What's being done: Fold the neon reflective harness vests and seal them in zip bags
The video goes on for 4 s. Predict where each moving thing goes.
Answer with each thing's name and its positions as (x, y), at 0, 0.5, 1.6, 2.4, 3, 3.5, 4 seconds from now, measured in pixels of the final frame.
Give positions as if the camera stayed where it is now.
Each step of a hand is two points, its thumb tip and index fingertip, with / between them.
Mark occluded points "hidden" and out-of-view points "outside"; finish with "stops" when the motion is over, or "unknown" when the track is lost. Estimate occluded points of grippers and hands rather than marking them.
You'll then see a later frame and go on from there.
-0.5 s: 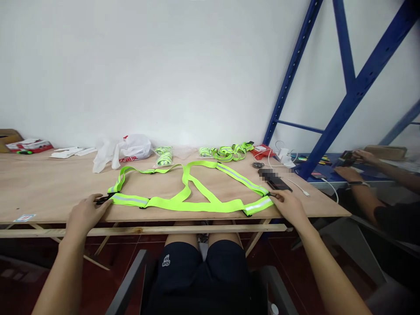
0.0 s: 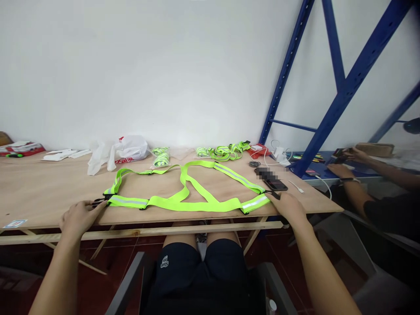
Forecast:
neon yellow reflective harness vest: (188, 188) (186, 189) (191, 187) (195, 186) (199, 187) stops
right hand: (265, 192)/(275, 196) (270, 189)/(273, 189) (277, 182)/(279, 178) (215, 202)/(216, 194) (218, 203)/(217, 195) (218, 204)/(218, 191) (218, 201)/(219, 186)

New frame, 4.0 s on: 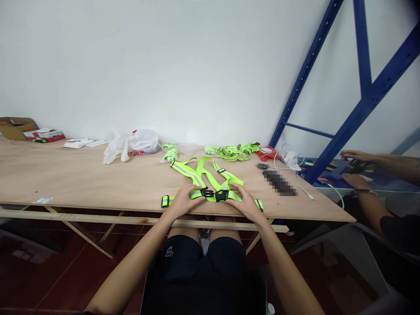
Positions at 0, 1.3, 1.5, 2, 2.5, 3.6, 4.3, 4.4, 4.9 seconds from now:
left hand: (205, 197)/(204, 189) (203, 198)/(205, 185) (204, 200)/(205, 188) (204, 200)/(206, 191) (205, 202)/(206, 193) (208, 202)/(209, 192) (199, 200)/(202, 187) (190, 204)/(194, 189) (167, 210)/(168, 198)
right hand: (226, 199)/(228, 185) (223, 199)/(222, 188) (223, 199)/(222, 188) (222, 201)/(220, 189) (222, 202)/(219, 190) (222, 200)/(219, 190) (220, 201)/(217, 191) (220, 201)/(218, 191) (259, 212)/(250, 197)

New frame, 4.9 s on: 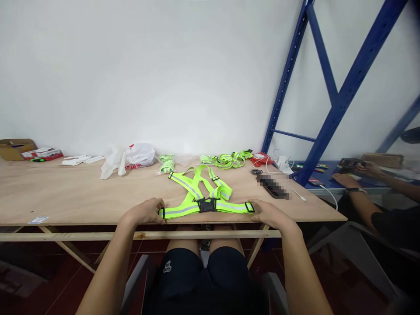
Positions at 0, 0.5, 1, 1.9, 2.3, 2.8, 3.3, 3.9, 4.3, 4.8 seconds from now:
neon yellow reflective harness vest: (204, 192) (203, 189) (205, 190) (205, 194) (210, 192) (212, 197) (212, 194) (209, 191) stops
left hand: (164, 221)/(164, 209) (168, 188)/(168, 185) (166, 197)/(167, 192) (209, 177)/(213, 177) (216, 181)/(215, 182) (217, 176)/(211, 171) (220, 174)/(218, 167) (181, 176)/(182, 173) (183, 175)/(184, 168) (183, 161)/(186, 156)
right hand: (254, 217)/(245, 203) (246, 200)/(246, 191) (249, 202)/(246, 192) (227, 227)/(220, 210) (226, 229)/(220, 212) (230, 225)/(226, 210) (231, 224)/(226, 206) (225, 221)/(223, 199) (220, 225)/(214, 207) (221, 223)/(213, 207)

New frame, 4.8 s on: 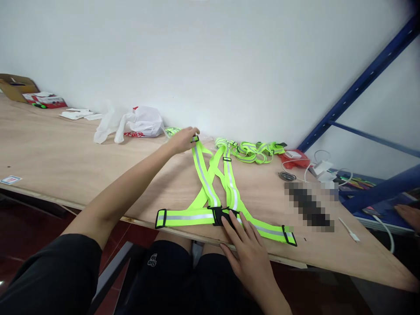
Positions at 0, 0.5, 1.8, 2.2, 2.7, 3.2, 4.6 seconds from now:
left hand: (193, 142)/(198, 135) (217, 143)/(223, 142) (212, 159)/(211, 160) (209, 161)/(210, 154) (187, 190)/(192, 177) (165, 219)/(173, 200) (244, 236)/(242, 224)
right hand: (226, 239)/(221, 217) (227, 239)/(220, 217) (226, 239)/(221, 216) (227, 238)/(221, 216) (250, 239)/(247, 216) (224, 229)/(220, 216) (281, 241)/(274, 218)

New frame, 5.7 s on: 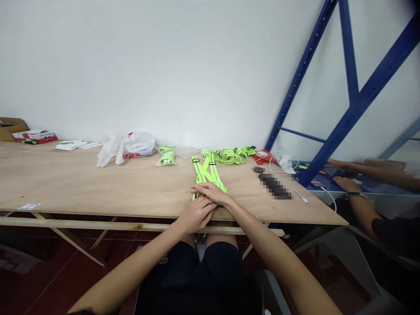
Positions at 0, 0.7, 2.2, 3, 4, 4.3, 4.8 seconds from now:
neon yellow reflective harness vest: (208, 177) (209, 180) (210, 190) (208, 185) (211, 194) (210, 194) (211, 188)
left hand: (212, 211)/(218, 209) (212, 206)/(215, 201) (209, 218)/(209, 215) (210, 190)/(205, 195) (210, 225)/(209, 215) (208, 218)/(208, 218) (211, 189)/(207, 195)
right hand: (194, 188)/(191, 191) (216, 202)/(210, 197) (220, 219)/(212, 210) (215, 194)/(211, 193) (221, 222)/(216, 211) (223, 219)/(216, 213) (216, 194)/(217, 198)

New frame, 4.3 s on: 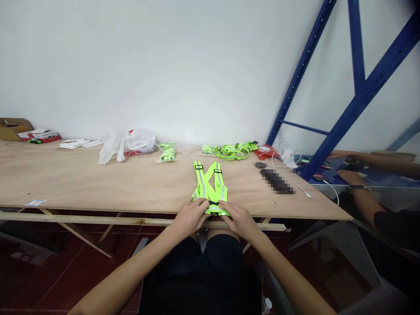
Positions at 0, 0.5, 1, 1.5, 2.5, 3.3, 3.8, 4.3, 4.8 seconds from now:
left hand: (208, 212)/(208, 212) (211, 184)/(207, 190) (208, 185)/(206, 186) (207, 215)/(210, 200) (207, 211)/(211, 204) (205, 204)/(208, 198) (210, 185)/(207, 181) (214, 203)/(210, 194) (210, 202)/(210, 198)
right hand: (223, 213)/(216, 207) (216, 189)/(217, 193) (219, 187)/(219, 185) (217, 219)/(219, 198) (216, 214)/(216, 198) (223, 202)/(217, 197) (221, 189)/(219, 183) (220, 204)/(219, 188) (213, 214)/(215, 197)

